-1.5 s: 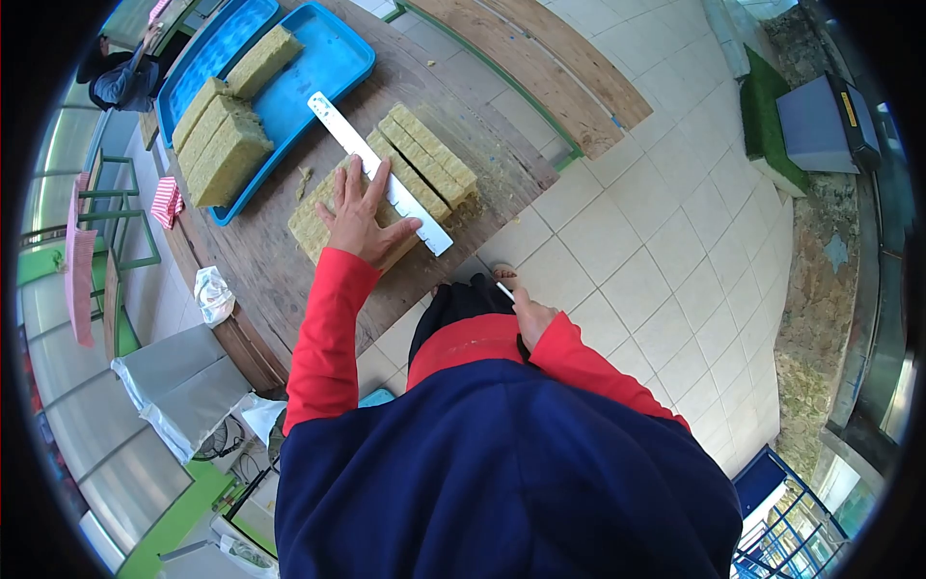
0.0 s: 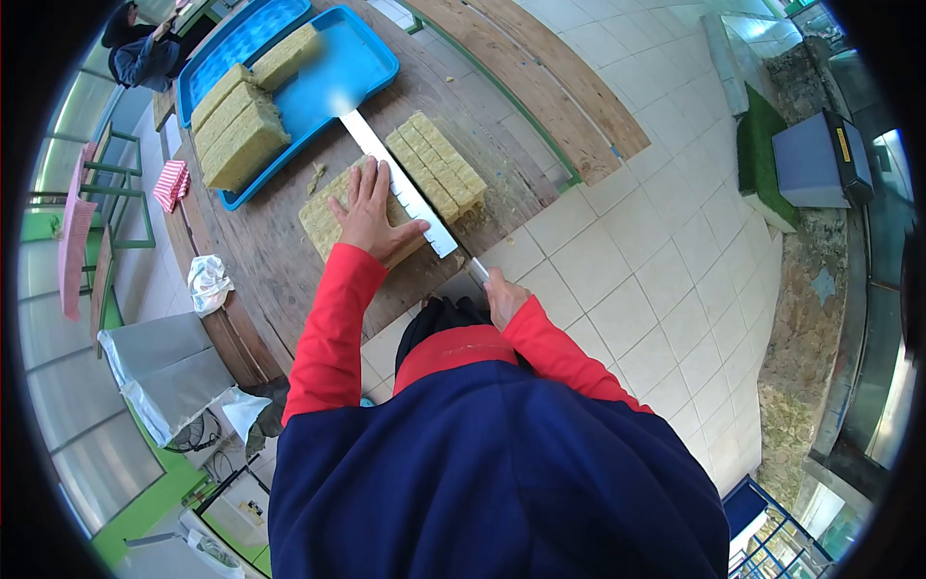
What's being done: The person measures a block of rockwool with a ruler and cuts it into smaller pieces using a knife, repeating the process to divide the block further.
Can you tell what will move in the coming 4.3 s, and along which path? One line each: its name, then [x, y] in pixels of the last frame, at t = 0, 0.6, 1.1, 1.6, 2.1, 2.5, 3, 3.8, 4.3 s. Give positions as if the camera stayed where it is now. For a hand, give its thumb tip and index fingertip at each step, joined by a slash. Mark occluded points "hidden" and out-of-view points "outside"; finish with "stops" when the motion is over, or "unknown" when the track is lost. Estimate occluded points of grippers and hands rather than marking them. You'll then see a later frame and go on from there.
white metal ruler: [398, 178] [391, 177] [384, 186] [383, 187] [382, 187] [379, 188] [378, 193] [385, 189] [384, 186]
long knife with white handle: [457, 243] [431, 149] [429, 151] [429, 150] [426, 150] [426, 151] [432, 151] [443, 151] [447, 218]
left hand: [426, 229]/[382, 163] [421, 230]/[369, 169] [412, 229]/[360, 169] [411, 231]/[364, 168] [415, 238]/[362, 170] [414, 235]/[355, 169] [413, 234]/[355, 168] [416, 238]/[363, 170] [417, 239]/[365, 169]
right hand: [485, 287]/[491, 279] [445, 245]/[446, 239] [442, 252]/[438, 240] stops

